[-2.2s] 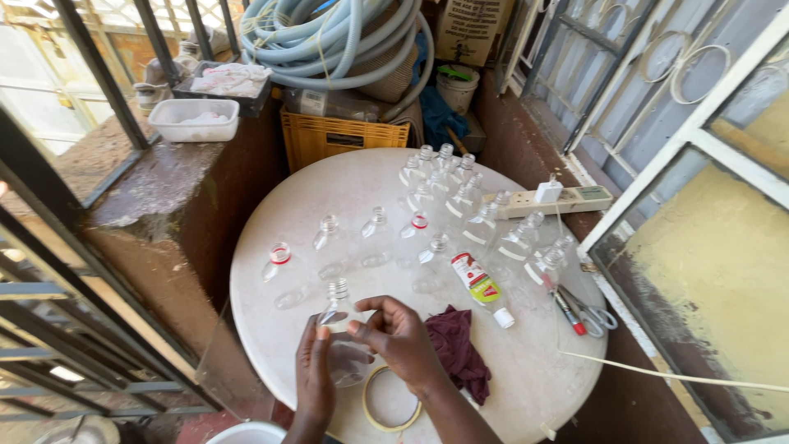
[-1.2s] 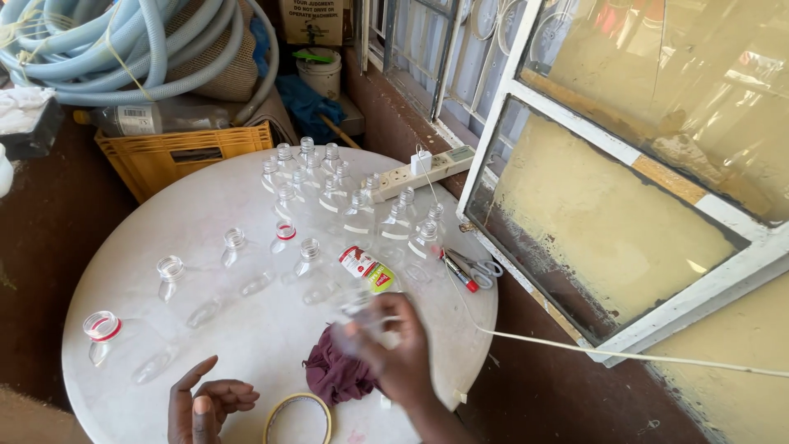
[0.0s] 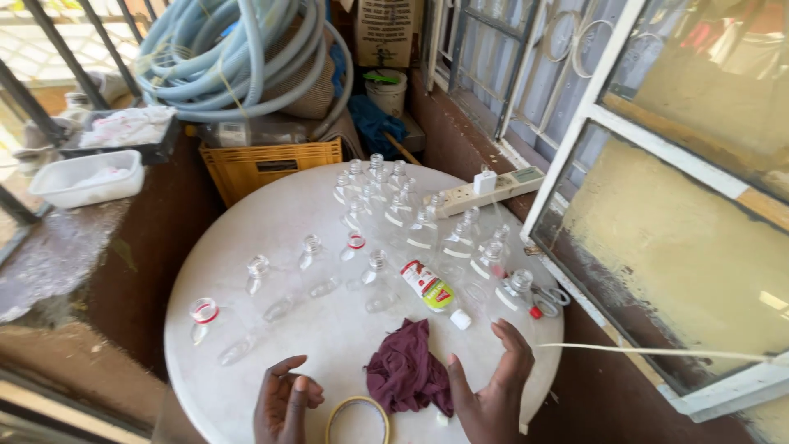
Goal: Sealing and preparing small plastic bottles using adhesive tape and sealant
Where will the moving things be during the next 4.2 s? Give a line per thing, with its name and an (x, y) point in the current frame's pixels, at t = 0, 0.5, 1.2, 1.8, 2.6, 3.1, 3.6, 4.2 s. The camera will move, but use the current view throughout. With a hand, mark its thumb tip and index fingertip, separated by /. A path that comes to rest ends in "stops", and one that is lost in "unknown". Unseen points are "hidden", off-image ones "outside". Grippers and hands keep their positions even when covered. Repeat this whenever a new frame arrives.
roll of masking tape: (357, 427) (357, 427) (336, 376) (340, 364) (333, 362) (331, 369) (317, 370) (324, 375)
left hand: (301, 379)/(304, 360) (298, 380)/(303, 364) (331, 394)/(338, 397) (337, 388)/(357, 378) (337, 390)/(349, 367) (340, 386)/(355, 392) (330, 383)/(329, 410) (339, 391)/(347, 383)
right hand: (454, 359)/(495, 328) (381, 382)/(368, 382) (352, 365)/(346, 354) (343, 368)/(346, 355) (344, 369)/(348, 353) (348, 357)/(352, 364) (339, 386)/(346, 393) (345, 380)/(359, 377)

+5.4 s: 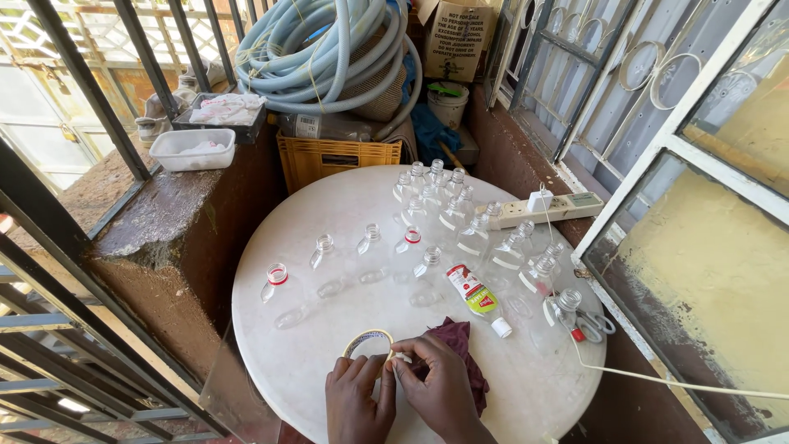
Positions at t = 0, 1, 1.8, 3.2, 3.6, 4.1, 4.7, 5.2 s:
clear plastic bottle: (428, 277) (428, 277) (428, 277) (428, 277) (420, 278) (404, 352) stops
small strip of masking tape: hidden hidden (415, 344) (461, 340) (466, 334) (420, 345) (409, 350) (406, 349)
left hand: (389, 366)/(392, 363) (376, 362)/(389, 369) (395, 365)/(395, 353) (438, 303)/(404, 273) (431, 292)/(411, 294) (412, 361)/(399, 341) (412, 363)/(393, 328) (412, 363)/(393, 328)
right hand: (396, 359)/(392, 351) (390, 362)/(389, 365) (417, 357)/(413, 338) (462, 339)/(462, 345) (467, 335)/(468, 340) (423, 346)/(430, 350) (413, 349)/(421, 356) (411, 348)/(418, 354)

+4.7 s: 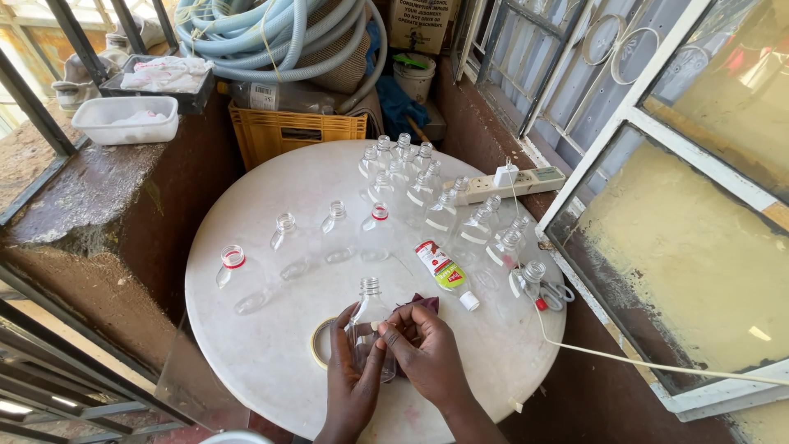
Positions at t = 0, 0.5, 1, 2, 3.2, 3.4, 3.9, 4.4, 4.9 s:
clear plastic bottle: (371, 331) (372, 331) (373, 331) (368, 335) (362, 338) (364, 338) (378, 338) (444, 229) (407, 216)
small strip of masking tape: (377, 327) (373, 326) (373, 328) (366, 333) (360, 337) (361, 338) (364, 344) hidden hidden
left hand: (380, 340)/(360, 306) (380, 340)/(360, 306) (381, 339)/(363, 306) (359, 335)/(356, 316) (343, 337)/(349, 319) (342, 337)/(350, 318) (348, 339)/(361, 318) (363, 344)/(354, 320) (364, 347)/(357, 327)
right hand: (381, 326)/(389, 332) (378, 325)/(386, 331) (379, 327)/(387, 333) (367, 337)/(384, 344) (373, 334)/(380, 326) (373, 336)/(378, 329) (372, 346)/(386, 337) (428, 227)/(445, 228) (397, 220)/(419, 212)

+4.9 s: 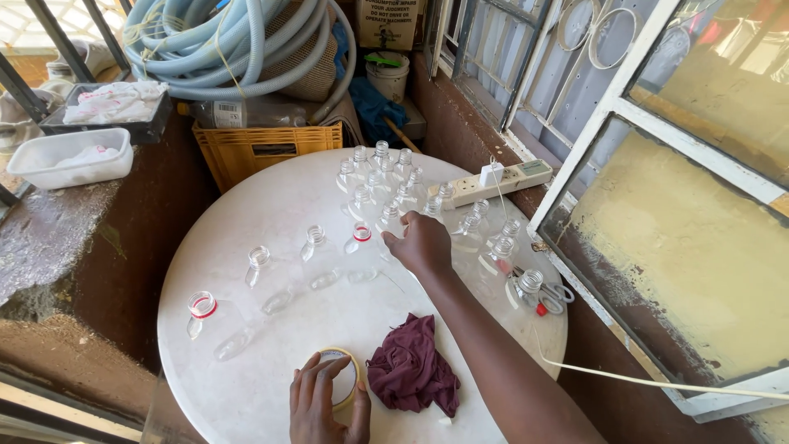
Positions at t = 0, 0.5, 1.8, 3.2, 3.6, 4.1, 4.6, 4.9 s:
clear plastic bottle: (518, 296) (518, 296) (523, 299) (423, 245) stops
roll of masking tape: (333, 376) (333, 376) (333, 376) (333, 376) (330, 375) (340, 357) (349, 360) (345, 365)
bottle with red and green label: (430, 282) (423, 273) (465, 364) stops
left hand: (358, 385)/(348, 363) (359, 387)/(348, 364) (354, 393)/(351, 378) (351, 392)/(354, 375) (347, 407)/(339, 374) (340, 375)/(341, 369) (358, 383)/(356, 369) (361, 385)/(362, 369)
right hand: (383, 236)/(405, 224) (416, 295)/(425, 268) (509, 297)/(548, 268) (419, 296)/(397, 288) (375, 372)/(365, 363) (373, 378)/(369, 363) (366, 377)/(373, 352) (363, 378)/(370, 362)

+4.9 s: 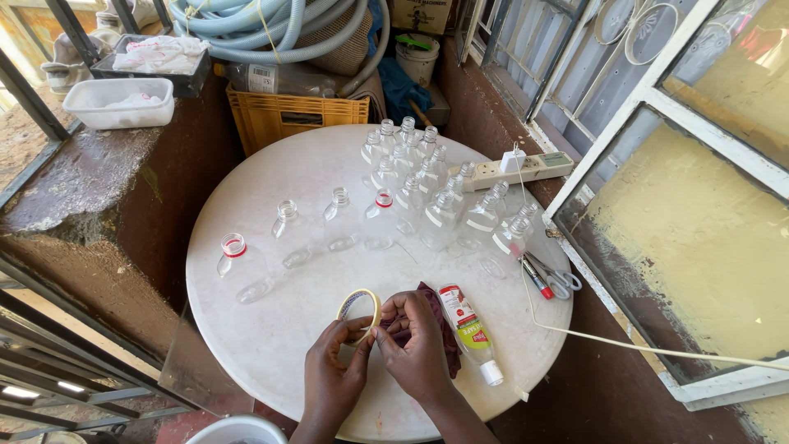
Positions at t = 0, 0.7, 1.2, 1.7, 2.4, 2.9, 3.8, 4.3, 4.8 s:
left hand: (372, 334)/(374, 321) (371, 341)/(376, 324) (370, 341)/(374, 325) (371, 340)/(375, 324) (369, 334)/(372, 319) (368, 336)/(373, 323) (378, 338)/(381, 341) (363, 333)/(369, 323) (369, 335)/(372, 325)
right hand: (375, 328)/(383, 314) (380, 332)/(383, 323) (379, 333)/(386, 325) (375, 332)/(389, 323) (378, 326)/(382, 317) (381, 318)/(382, 320) (401, 326)/(400, 332) (388, 334)/(388, 331) (376, 331)/(388, 335)

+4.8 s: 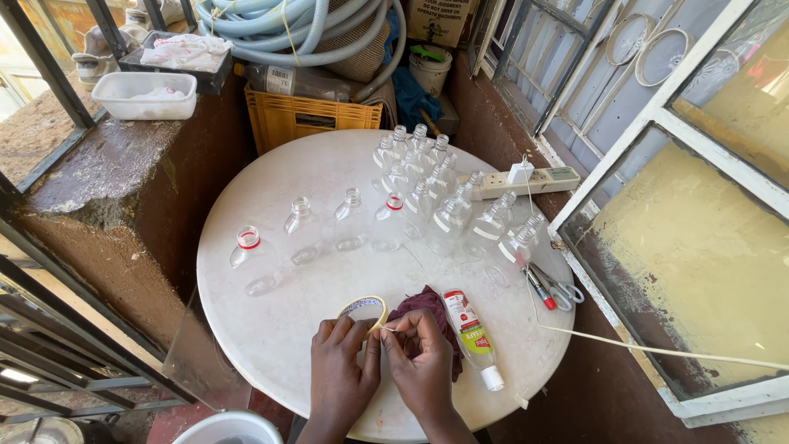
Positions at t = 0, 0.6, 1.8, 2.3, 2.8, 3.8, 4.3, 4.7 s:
clear bottle with red neck ring: (254, 261) (254, 261) (254, 261) (254, 261) (254, 261) (338, 306) (367, 319) (373, 323)
left hand: (375, 334)/(378, 324) (375, 334)/(378, 324) (375, 335)/(379, 334) (371, 334)/(379, 334) (374, 334)/(376, 325) (350, 310)/(341, 291) (375, 326)/(366, 300) (375, 330)/(371, 303)
right hand: (383, 330)/(394, 334) (385, 330)/(381, 324) (385, 332)/(384, 332) (383, 333)/(382, 333) (393, 322)/(393, 320) (392, 322)/(389, 311) (391, 329)/(389, 308) (390, 325)/(391, 320)

